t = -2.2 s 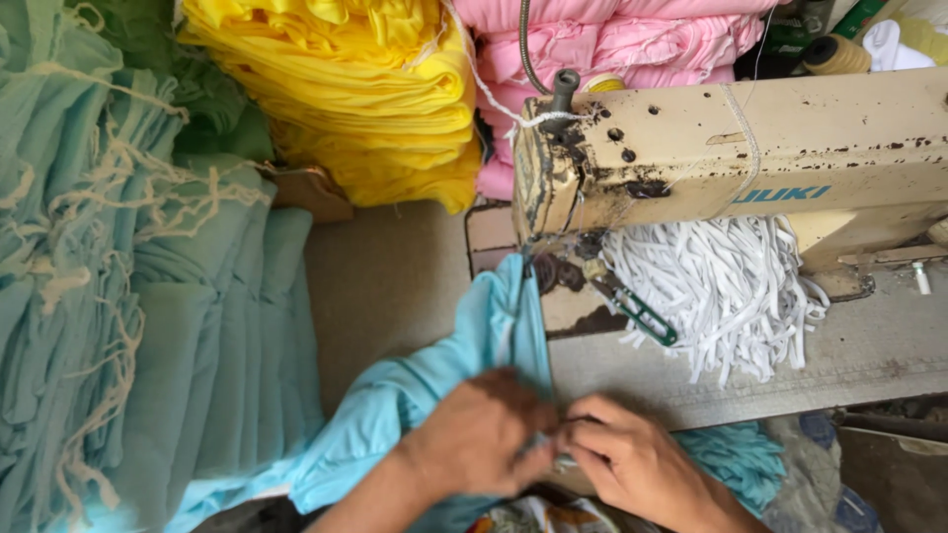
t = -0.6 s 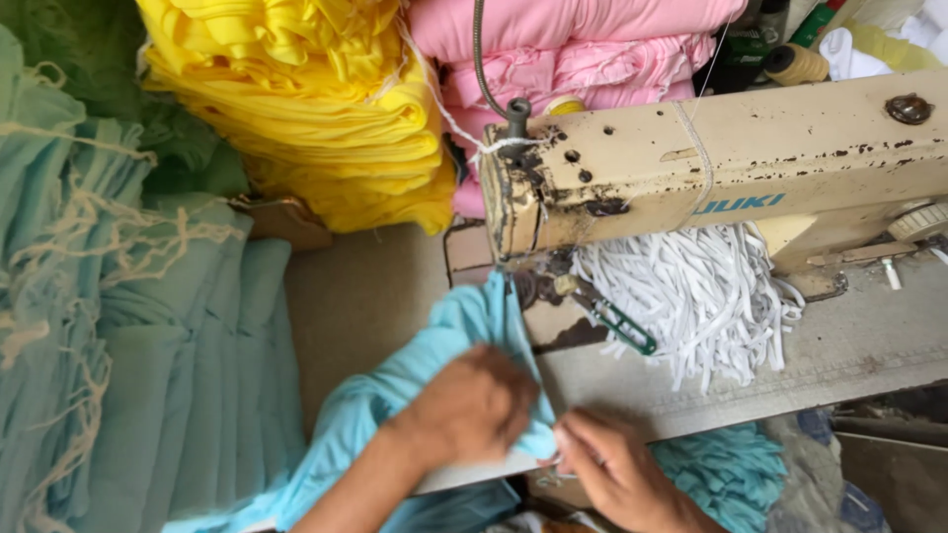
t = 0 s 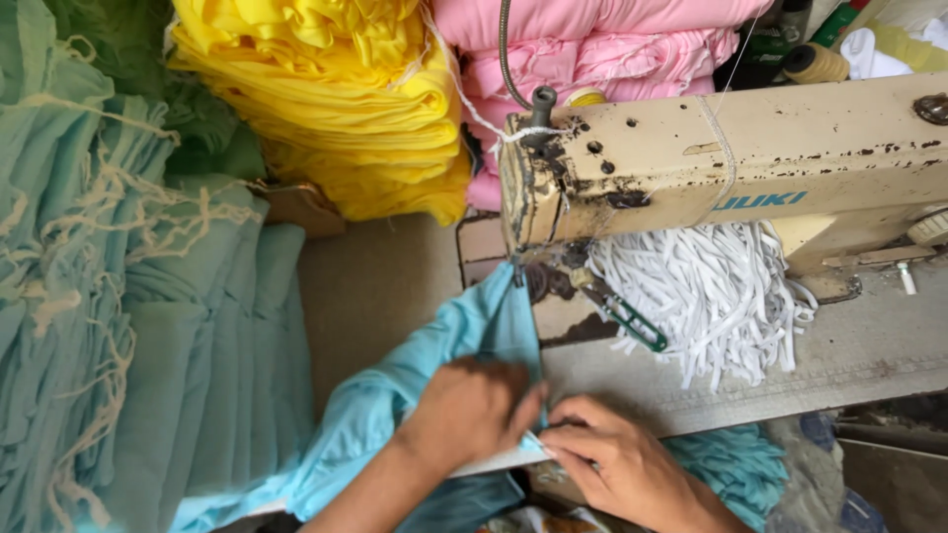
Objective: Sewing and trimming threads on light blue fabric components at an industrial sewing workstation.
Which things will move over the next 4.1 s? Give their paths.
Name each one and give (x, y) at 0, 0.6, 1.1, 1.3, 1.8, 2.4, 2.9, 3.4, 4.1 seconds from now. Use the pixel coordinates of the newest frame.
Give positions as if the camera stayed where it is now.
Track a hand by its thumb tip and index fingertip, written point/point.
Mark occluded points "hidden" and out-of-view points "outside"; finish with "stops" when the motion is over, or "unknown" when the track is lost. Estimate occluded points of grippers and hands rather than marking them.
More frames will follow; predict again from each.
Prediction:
light blue fabric piece: (437, 363) (429, 330) (485, 334) (443, 366) (449, 388) (428, 359) (425, 344) (429, 380) (419, 357)
left hand: (536, 399)/(507, 398) (502, 352)/(523, 321) (494, 330)/(480, 348) (550, 464)/(526, 443) (549, 505)/(556, 465) (519, 377)/(531, 344) (489, 415)/(486, 402) (512, 375)/(536, 334) (517, 331)/(520, 307)
right hand: (556, 453)/(551, 446) (548, 378)/(539, 370) (528, 426)/(515, 392) (560, 465)/(565, 456) (582, 467)/(554, 442) (555, 405)/(549, 402) (550, 365)/(524, 339) (574, 505)/(564, 491) (556, 426)/(550, 418)

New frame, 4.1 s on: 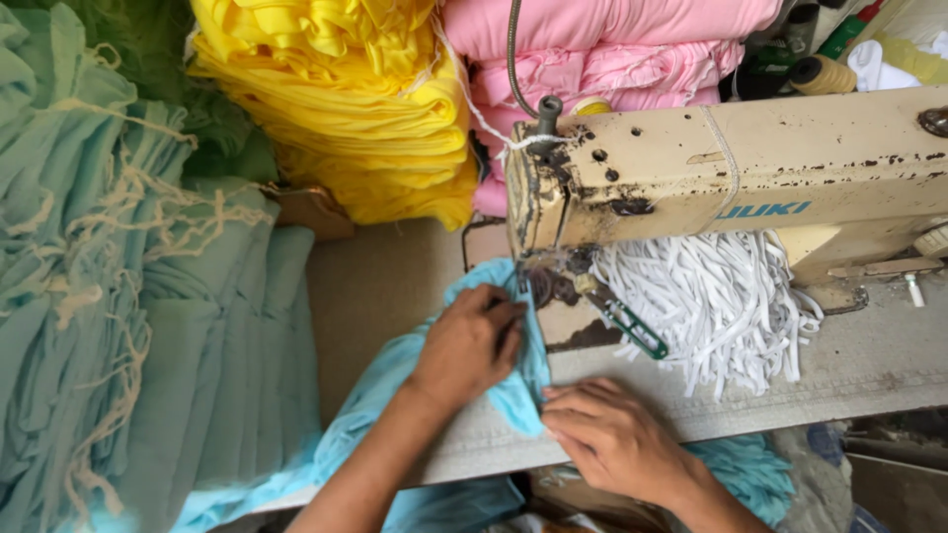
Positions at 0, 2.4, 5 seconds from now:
light blue fabric piece: (422, 363) (424, 307) (424, 307)
light blue fabric piece: (452, 506) (420, 497) (453, 503)
left hand: (520, 337)/(524, 313) (499, 505)/(495, 481) (455, 499)/(451, 475)
right hand: (558, 432)/(551, 424) (920, 310)/(943, 316) outside

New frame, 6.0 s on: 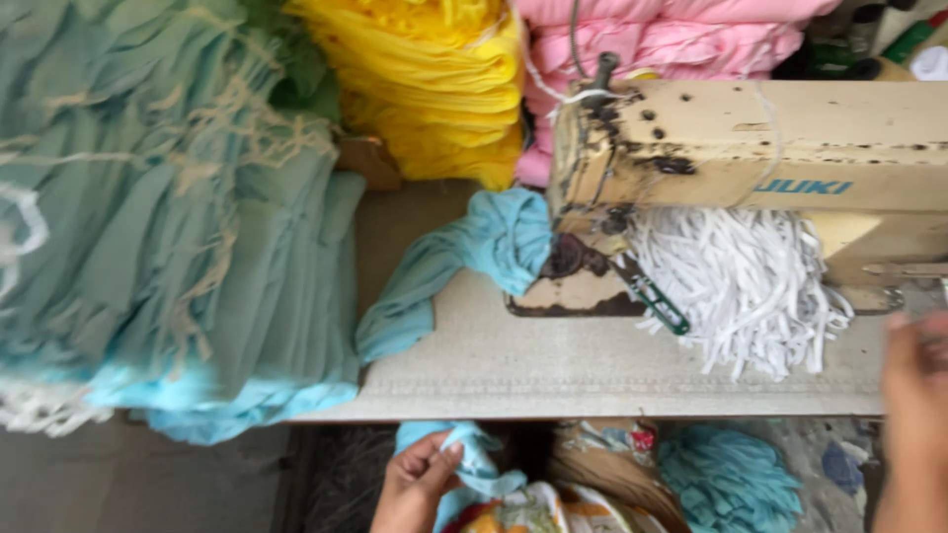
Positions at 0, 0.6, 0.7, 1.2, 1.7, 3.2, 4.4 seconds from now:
light blue fabric piece: (459, 466) (436, 498) (458, 503) (593, 442) (585, 374) (578, 369) (578, 369)
white elastic strip: hidden hidden hidden hidden hidden (572, 397) (563, 415)
left hand: (461, 453)/(470, 442) (339, 471)/(374, 472) (388, 489)/(407, 482) (541, 367)/(549, 354) (547, 245)/(544, 239) (472, 421)/(489, 402) (554, 379)/(561, 344)
right hand: (885, 348)/(894, 358) (539, 506)/(558, 493) outside/(536, 475) (619, 360)/(631, 369) (597, 255)/(616, 262) (678, 391)/(667, 385) (571, 389)/(571, 382)

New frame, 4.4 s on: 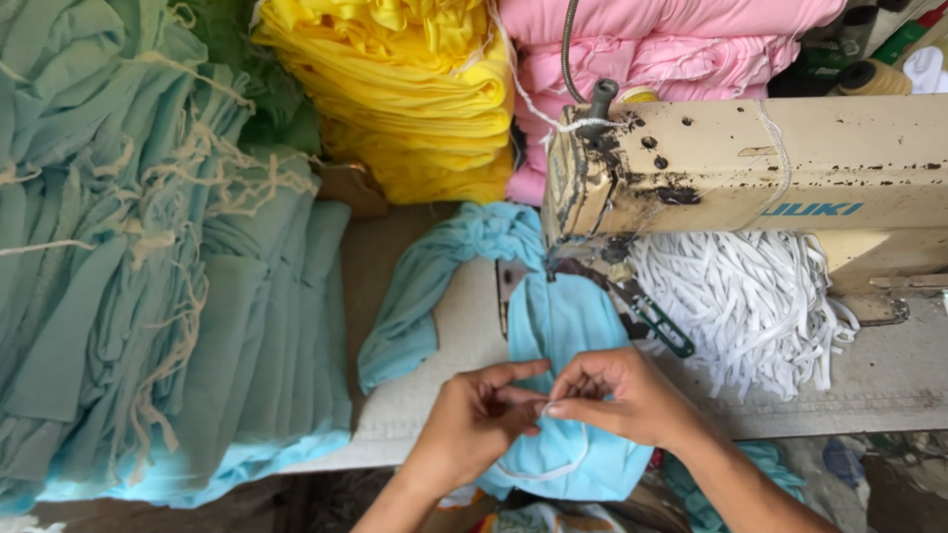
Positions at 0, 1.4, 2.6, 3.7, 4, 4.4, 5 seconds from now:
light blue fabric piece: (566, 378) (585, 390) (575, 384) (536, 382) (534, 377) (540, 378) (519, 367)
white elastic strip: (551, 444) (565, 332) (575, 311) hidden hidden hidden (545, 301)
green thread snips: (656, 320) hidden hidden (643, 282) (598, 273) (592, 269) (656, 302)
left hand: (539, 408)/(546, 368) (539, 296)/(538, 283) (537, 309)/(553, 286) (544, 302)/(544, 282) (543, 301)/(553, 289) (545, 311)/(567, 294) (462, 440)/(481, 424)
right hand: (558, 414)/(558, 406) (563, 297)/(565, 286) (653, 291)/(654, 273) (654, 286)/(653, 271) (596, 284)/(620, 272) (593, 281)/(603, 272) (604, 370)/(599, 356)

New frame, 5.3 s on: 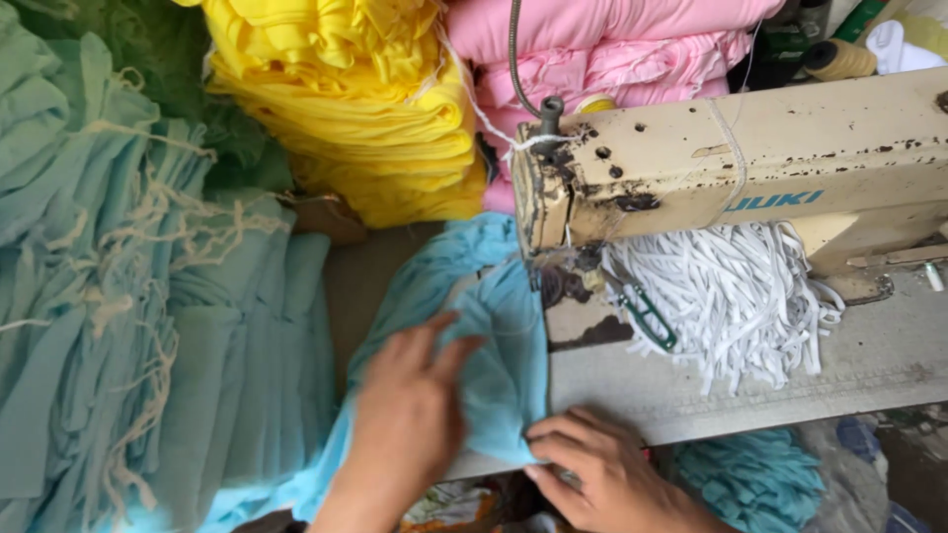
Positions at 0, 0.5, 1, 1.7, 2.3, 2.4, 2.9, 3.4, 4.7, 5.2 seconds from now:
light blue fabric piece: (474, 378) (466, 396) (455, 382) (457, 355) (442, 357) (436, 365) (460, 388) (458, 395) (454, 352) (449, 367)
white elastic strip: (528, 333) (529, 354) (503, 324) hidden hidden hidden hidden hidden hidden hidden
left hand: (449, 386)/(472, 339) (555, 507)/(578, 466) (543, 411)/(524, 394) (513, 328)/(528, 306) (533, 436)/(527, 404) (556, 404)/(545, 372) (561, 507)/(569, 474) (549, 499)/(572, 470) (483, 361)/(482, 343) (523, 398)/(531, 381)
right hand: (533, 470)/(537, 454) (590, 434)/(585, 389) (569, 465)/(561, 451) (559, 368)/(553, 362) (532, 431)/(537, 391) (530, 470)/(540, 439) (587, 439)/(581, 421) (583, 456)/(568, 414) (545, 359)/(528, 338) (570, 442)/(572, 441)

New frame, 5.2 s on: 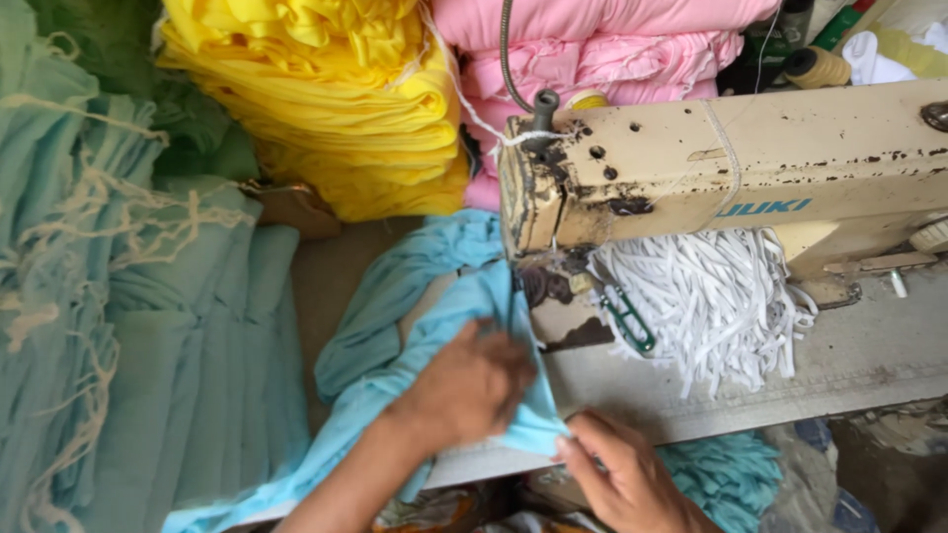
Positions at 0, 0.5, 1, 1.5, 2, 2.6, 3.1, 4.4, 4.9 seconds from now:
light blue fabric piece: (437, 370) (451, 392) (439, 358) (448, 335) (474, 348) (466, 385) (443, 372) (459, 380) (463, 378)
left hand: (515, 404)/(523, 386) (544, 511)/(563, 454) (515, 400)/(536, 369) (506, 330)/(520, 302) (505, 363)/(488, 361) (549, 498)/(563, 474) (518, 404)/(538, 372) (511, 375)/(519, 337) (497, 389)/(540, 340)
right hand: (562, 448)/(564, 448) (577, 451)/(559, 425) (567, 450)/(556, 443) (550, 358)/(544, 350) (518, 426)/(518, 396) (577, 462)/(560, 423) (568, 468)/(555, 458) (568, 500)/(560, 482) (570, 503)/(574, 493)

